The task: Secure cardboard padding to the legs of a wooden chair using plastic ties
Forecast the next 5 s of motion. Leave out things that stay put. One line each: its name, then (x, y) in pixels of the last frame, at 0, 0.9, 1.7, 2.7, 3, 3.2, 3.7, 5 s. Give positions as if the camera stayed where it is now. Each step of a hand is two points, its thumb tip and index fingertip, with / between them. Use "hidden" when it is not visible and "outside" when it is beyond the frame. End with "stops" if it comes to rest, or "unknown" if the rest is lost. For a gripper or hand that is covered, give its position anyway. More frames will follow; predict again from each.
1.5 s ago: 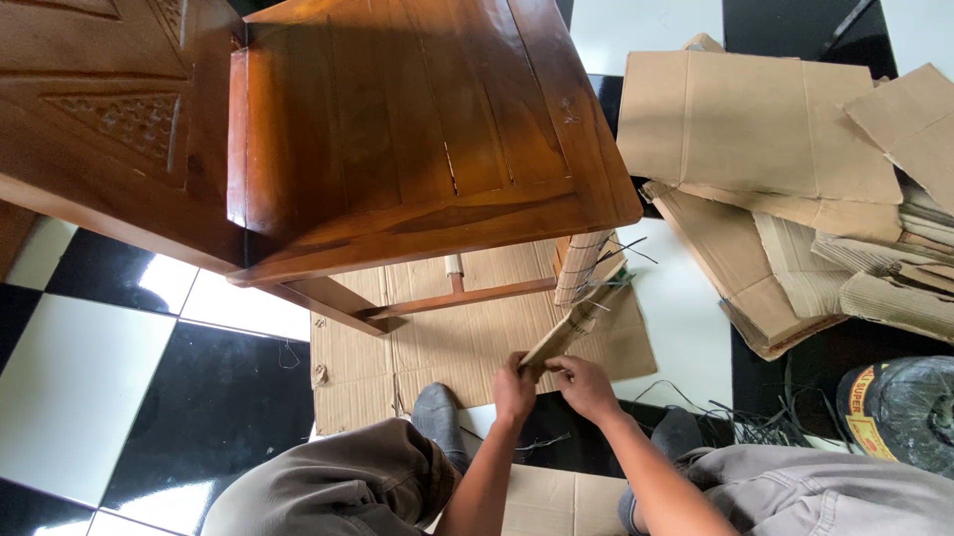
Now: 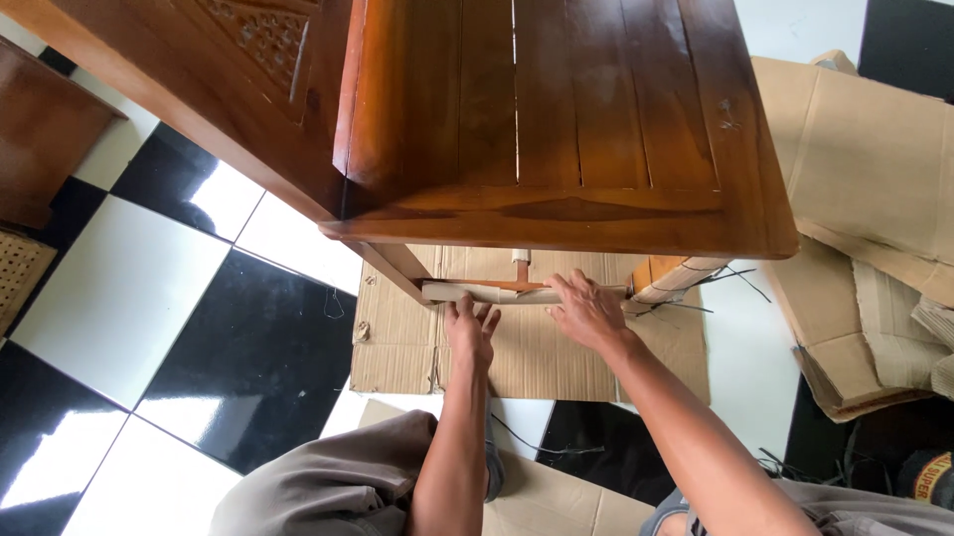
bundle of black plastic ties: (797, 471) (797, 471) (797, 471) (797, 471) (797, 471) (797, 471) outside (779, 473)
left hand: (465, 292)/(452, 295) (471, 284)/(459, 293) (586, 335)/(587, 340) (656, 407)/(651, 406) (654, 410)/(647, 408) (655, 410)/(648, 408) (660, 418)/(653, 416) (632, 413)/(629, 411)
right hand: (556, 310)/(551, 288) (557, 307)/(546, 280) (607, 346)/(593, 315) (721, 446)/(711, 432) (710, 456)/(706, 429) (722, 446)/(703, 426) (790, 478)/(813, 468) (765, 436)/(758, 421)

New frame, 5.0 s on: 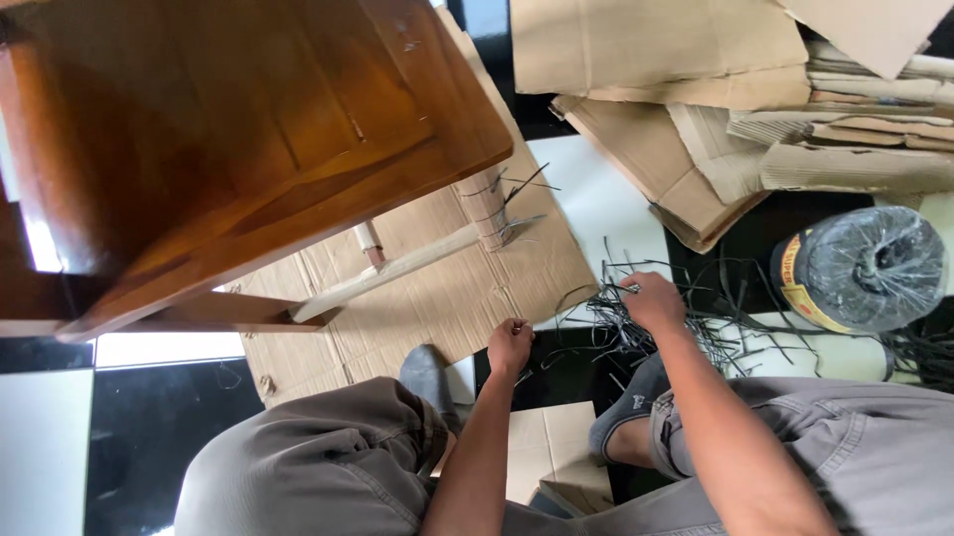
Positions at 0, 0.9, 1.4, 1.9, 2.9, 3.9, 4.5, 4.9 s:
folded cardboard strip: (386, 274) (386, 274) (386, 274) (386, 274) (386, 274) (374, 276) (357, 279) (357, 276)
black plastic tie: hidden (609, 296) (560, 291) (484, 292) (467, 280) (452, 257) stops
left hand: (525, 327)/(527, 327) (534, 319)/(533, 317) (560, 283)/(560, 281) (464, 279)/(467, 276) (457, 273)/(455, 266) (449, 264)/(437, 257) (432, 237)/(432, 240) (433, 238)/(428, 233)
right hand: (630, 292)/(623, 283) (613, 293)/(614, 294) (556, 292)/(557, 295) (502, 307)/(508, 305) (472, 287)/(476, 296) (453, 251)/(449, 254) (448, 265)/(449, 264) (446, 255)/(446, 263)

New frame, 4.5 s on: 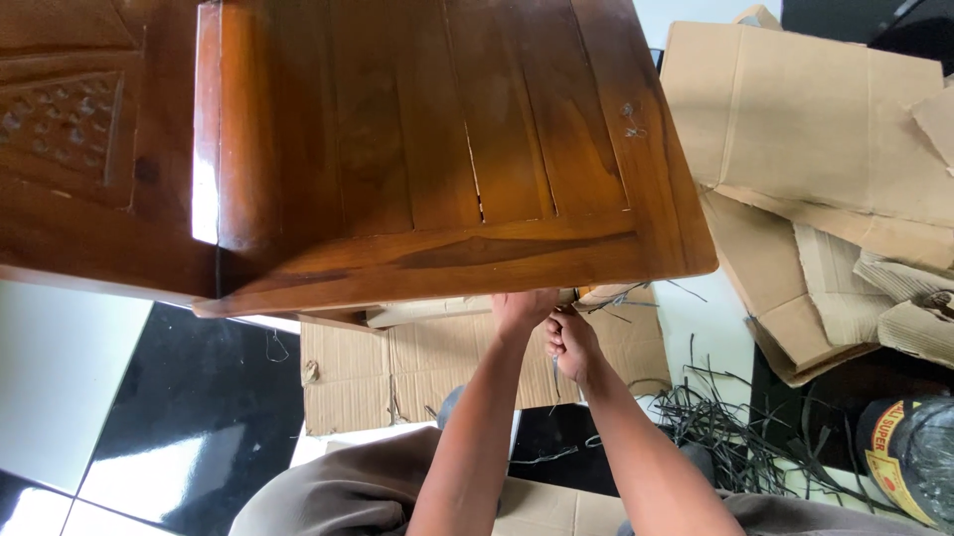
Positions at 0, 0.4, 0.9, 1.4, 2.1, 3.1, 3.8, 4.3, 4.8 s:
black plastic tie: (558, 310) (558, 305) (554, 295) (535, 282) hidden (565, 298) (558, 296) (564, 301) (562, 304)
right hand: (550, 311)/(553, 310) (560, 305)/(556, 312) (561, 304)/(552, 309) (549, 267)/(551, 262) (554, 258)/(548, 277) (551, 319)/(556, 324) (557, 317)/(559, 321) (573, 326)/(577, 327) (571, 325)/(565, 313)

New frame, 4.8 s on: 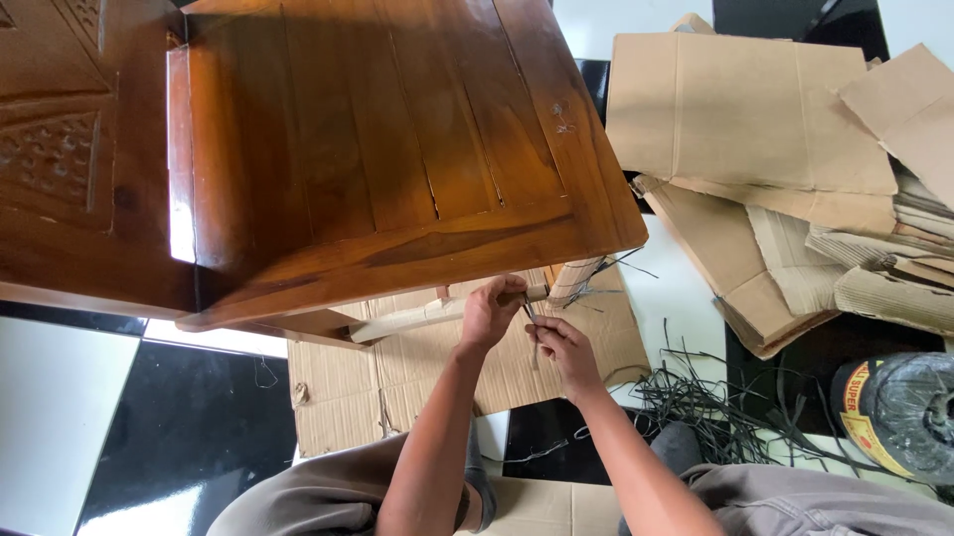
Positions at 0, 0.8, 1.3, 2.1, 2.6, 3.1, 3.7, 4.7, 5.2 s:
left hand: (523, 306)/(525, 288) (529, 304)/(531, 298) (529, 304)/(532, 298) (523, 302)/(530, 294) (526, 307)/(525, 299) (518, 289)/(517, 297) (505, 286)/(508, 290) stops
right hand: (538, 331)/(532, 319) (533, 318)/(526, 317) (534, 307)/(543, 310) (530, 319)/(524, 313) (532, 310)/(525, 305) (536, 315)/(534, 311) (543, 321)/(540, 316) (536, 308)/(532, 315) (530, 307)/(533, 309)

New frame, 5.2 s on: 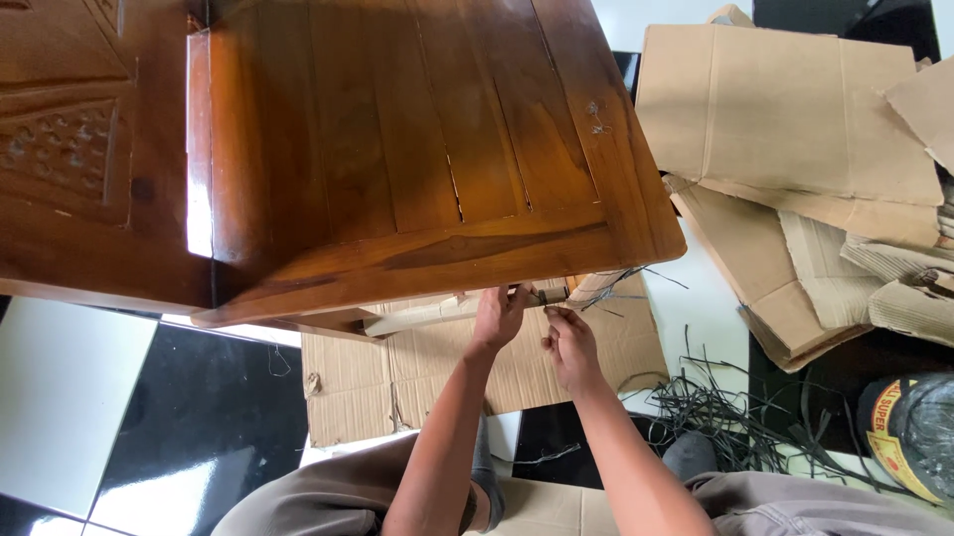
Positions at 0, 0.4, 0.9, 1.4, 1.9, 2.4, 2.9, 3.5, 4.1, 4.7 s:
left hand: (526, 289)/(525, 288) (542, 297)/(537, 304) (542, 293)/(534, 289) (544, 303)/(547, 303) (538, 310)/(544, 303) (541, 312)/(545, 305) (537, 312)/(543, 304) (537, 308)/(540, 298) (538, 309)/(544, 305) (532, 301)/(535, 297)

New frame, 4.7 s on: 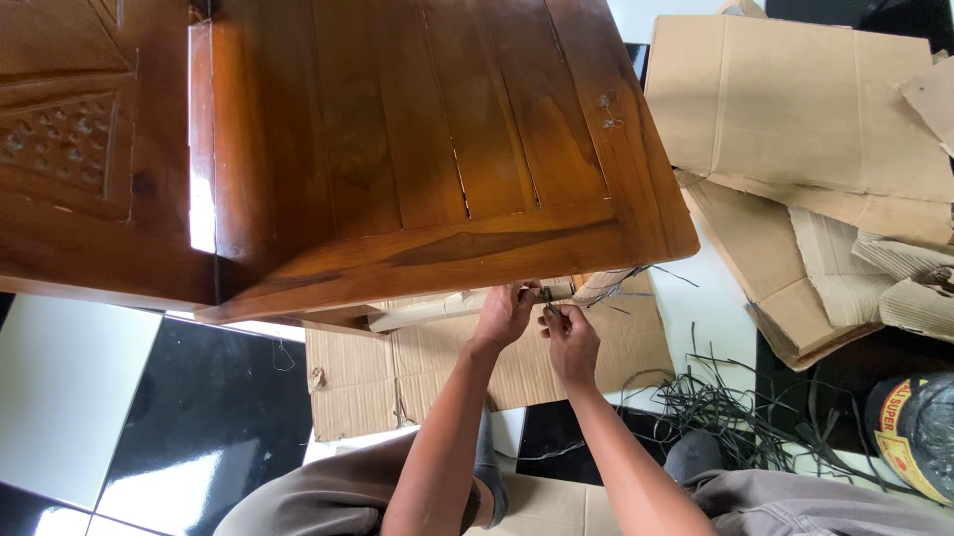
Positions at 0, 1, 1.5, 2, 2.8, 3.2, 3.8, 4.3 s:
black plastic tie: hidden hidden hidden hidden hidden (667, 382) (656, 381) (640, 368)
left hand: (536, 295)/(538, 291) (530, 290)/(535, 290) (546, 301)/(536, 277) (557, 310)/(533, 279) (579, 393)/(578, 387) (578, 395)/(577, 388) (573, 397)/(573, 391) (595, 378)/(593, 373)
right hand: (544, 312)/(545, 314) (553, 324)/(556, 329) (580, 360)/(583, 361) (651, 378)/(649, 371) (670, 388)/(663, 372) (676, 380)/(669, 370) (665, 382)/(661, 366) (649, 353)/(646, 352)

